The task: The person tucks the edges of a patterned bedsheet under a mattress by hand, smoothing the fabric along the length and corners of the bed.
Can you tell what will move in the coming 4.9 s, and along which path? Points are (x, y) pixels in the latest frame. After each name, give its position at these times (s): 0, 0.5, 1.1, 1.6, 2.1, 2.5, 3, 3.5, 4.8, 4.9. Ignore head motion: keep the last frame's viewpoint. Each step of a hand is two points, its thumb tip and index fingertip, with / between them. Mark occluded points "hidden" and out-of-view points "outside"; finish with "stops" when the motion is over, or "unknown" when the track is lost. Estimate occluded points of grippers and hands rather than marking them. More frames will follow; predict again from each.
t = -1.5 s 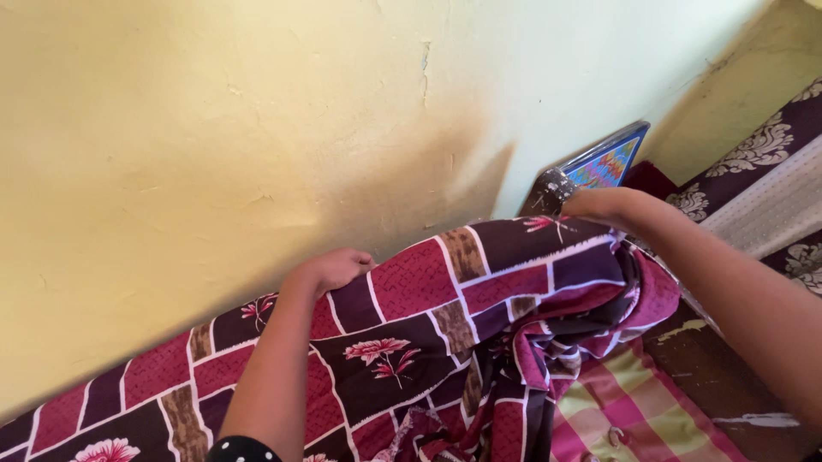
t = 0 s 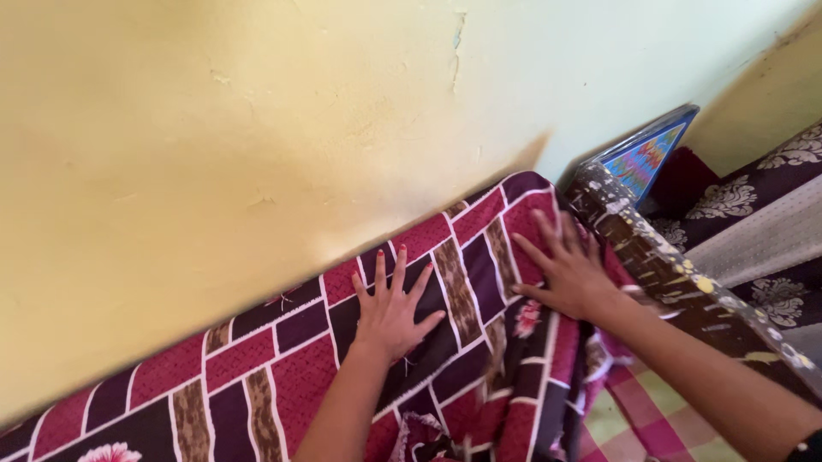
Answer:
maroon floral patterned bedsheet: (385, 366) (390, 354) (413, 350) (421, 358) (347, 430) outside outside outside outside outside
left hand: (443, 316)/(428, 265) (473, 298)/(444, 244) (469, 278)/(452, 228) (450, 276)/(427, 238) (498, 345)/(468, 306) (460, 443)/(424, 395) outside outside outside outside
right hand: (515, 290)/(515, 234) (518, 282)/(524, 227) (522, 318)/(522, 277) (518, 318)/(510, 279) (529, 320)/(512, 285) (530, 316)/(516, 286) (540, 361)/(517, 323) (488, 457)/(485, 394) outside/(590, 416) outside/(601, 413)

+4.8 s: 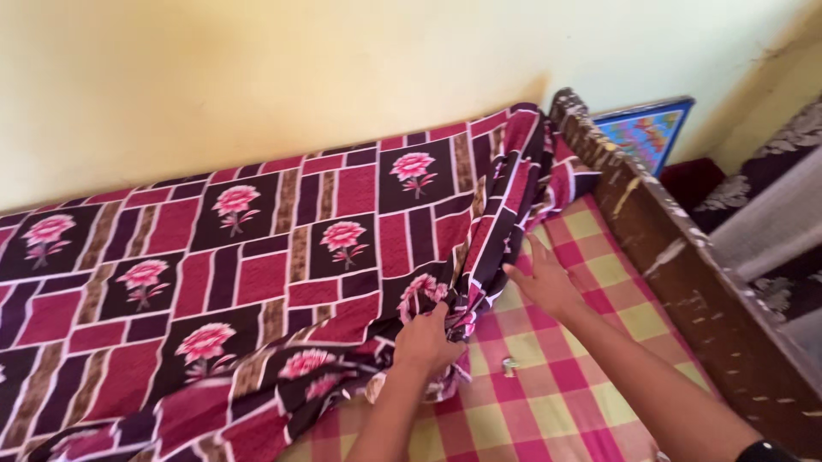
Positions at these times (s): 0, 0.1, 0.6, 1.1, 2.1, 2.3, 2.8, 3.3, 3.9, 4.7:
maroon floral patterned bedsheet: (283, 282) (286, 284) (337, 284) (331, 284) (338, 276) (334, 276) (334, 274) (356, 289) (341, 295) (311, 310)
left hand: (460, 341)/(441, 312) (476, 351)/(456, 309) (563, 352)/(558, 354) (502, 283)/(488, 288) (522, 332)/(478, 301) (493, 331)/(481, 318) (512, 296)/(515, 297) (469, 296)/(459, 287) (445, 368)/(450, 360) (410, 335)/(410, 328)
right hand: (504, 268)/(530, 230) (513, 260)/(541, 240) (584, 280)/(591, 287) (506, 344)/(506, 309) (510, 296)/(511, 284) (507, 291)/(504, 286) (542, 226)/(511, 249) (654, 279)/(637, 245) (518, 337)/(479, 315) (517, 325)/(497, 302)

